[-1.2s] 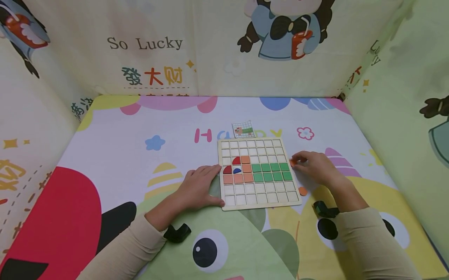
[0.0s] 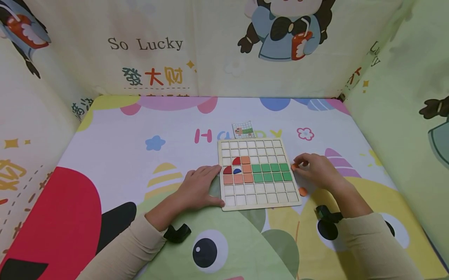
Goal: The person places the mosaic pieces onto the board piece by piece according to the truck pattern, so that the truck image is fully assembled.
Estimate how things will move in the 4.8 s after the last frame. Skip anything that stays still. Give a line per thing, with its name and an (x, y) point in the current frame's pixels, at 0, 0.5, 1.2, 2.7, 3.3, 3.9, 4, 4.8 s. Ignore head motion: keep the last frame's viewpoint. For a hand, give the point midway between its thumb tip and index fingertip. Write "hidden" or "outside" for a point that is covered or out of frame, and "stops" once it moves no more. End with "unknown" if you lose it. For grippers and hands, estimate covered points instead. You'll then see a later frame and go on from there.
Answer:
orange round mosaic piece: (294, 167) (292, 169) (287, 177) (281, 186) stops
right hand: (296, 168) (294, 171) (288, 179) (281, 190) (280, 190) (280, 191) (280, 191) (290, 180)

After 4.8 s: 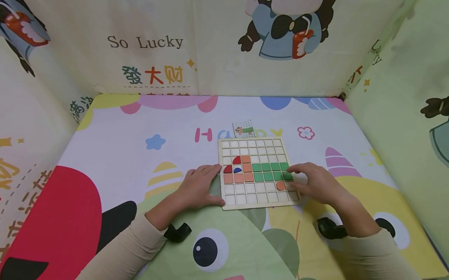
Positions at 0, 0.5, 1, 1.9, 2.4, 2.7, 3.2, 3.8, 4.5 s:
orange round mosaic piece: (303, 191) (303, 191) (302, 187) (299, 181) (300, 181) (293, 177) (273, 178) (252, 182) (241, 187)
right hand: (291, 180) (300, 183) (302, 183) (300, 183) (300, 183) (294, 179) (273, 179) (252, 185) (240, 190)

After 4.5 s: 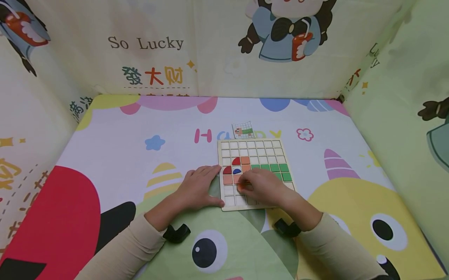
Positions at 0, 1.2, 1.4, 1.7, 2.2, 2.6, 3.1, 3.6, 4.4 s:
right hand: (240, 190) (238, 192) (238, 192) (238, 191) (237, 191) (251, 183) (275, 178) (288, 177) unknown

